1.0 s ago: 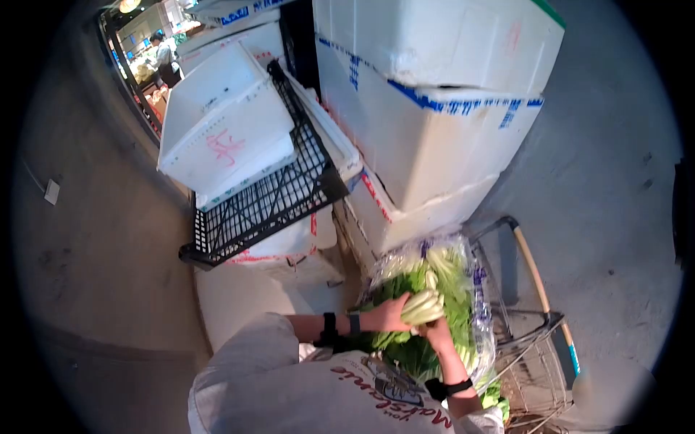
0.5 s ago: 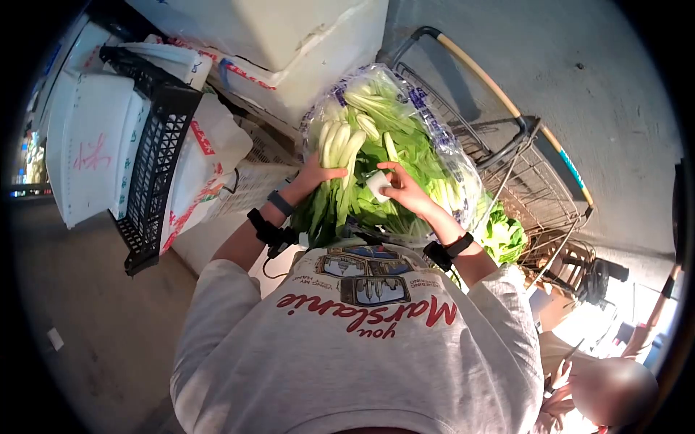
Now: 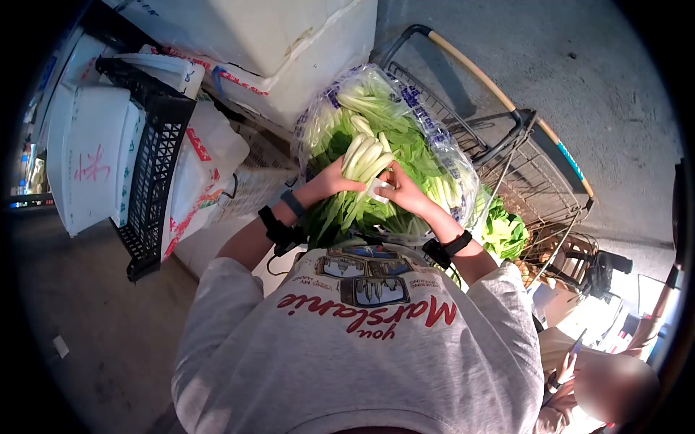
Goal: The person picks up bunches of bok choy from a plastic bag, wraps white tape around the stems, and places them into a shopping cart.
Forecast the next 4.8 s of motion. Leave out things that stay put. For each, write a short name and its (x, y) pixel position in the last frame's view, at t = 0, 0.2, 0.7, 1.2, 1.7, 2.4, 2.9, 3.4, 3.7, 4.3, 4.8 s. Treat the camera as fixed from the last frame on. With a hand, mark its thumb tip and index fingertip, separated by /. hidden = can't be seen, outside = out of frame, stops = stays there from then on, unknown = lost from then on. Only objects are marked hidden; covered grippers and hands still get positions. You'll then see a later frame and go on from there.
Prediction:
bunch of bok choy: (356, 177) (356, 175) (369, 188) (376, 206) (357, 190) (379, 203) (374, 218) (365, 218) (351, 191) (377, 217) (372, 221)
roll of white tape: (379, 190) (382, 191) (421, 203) (372, 157) (378, 170) (387, 191) (378, 185) (365, 190) (377, 203) (384, 188) (368, 186)
left hand: (362, 184)/(368, 150) (362, 183)/(366, 149) (372, 195)/(369, 165) (373, 224)/(373, 188) (361, 212)/(347, 172) (381, 209)/(386, 176) (371, 237)/(383, 218) (364, 239)/(366, 209) (351, 203)/(349, 189) (376, 222)/(380, 207) (362, 241)/(369, 206)
right hand: (376, 187)/(378, 164) (379, 194)/(381, 163) (414, 203)/(400, 191) (385, 157)/(370, 144) (372, 168)/(359, 156) (378, 192)/(366, 183) (387, 183)/(367, 165) (374, 192)/(359, 187) (379, 211)/(373, 186) (384, 174)/(369, 173) (381, 181)/(357, 172)

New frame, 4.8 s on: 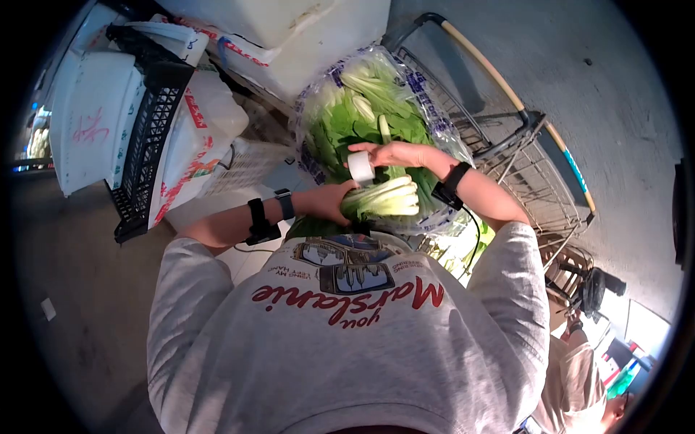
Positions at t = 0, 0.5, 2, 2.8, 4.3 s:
bunch of bok choy: (361, 203) (338, 180) (344, 145) (365, 156) (432, 176)
roll of white tape: (361, 166) (364, 195) (403, 181) (397, 165) hidden
left hand: (348, 222)/(360, 187) (329, 193)/(338, 155) (338, 162)/(342, 123) (359, 171)/(355, 137) (434, 190)/(455, 167)
right hand: (374, 162)/(351, 151) (367, 187)/(358, 159) (401, 175)/(392, 153) (384, 157)/(387, 146) (475, 189)/(456, 175)

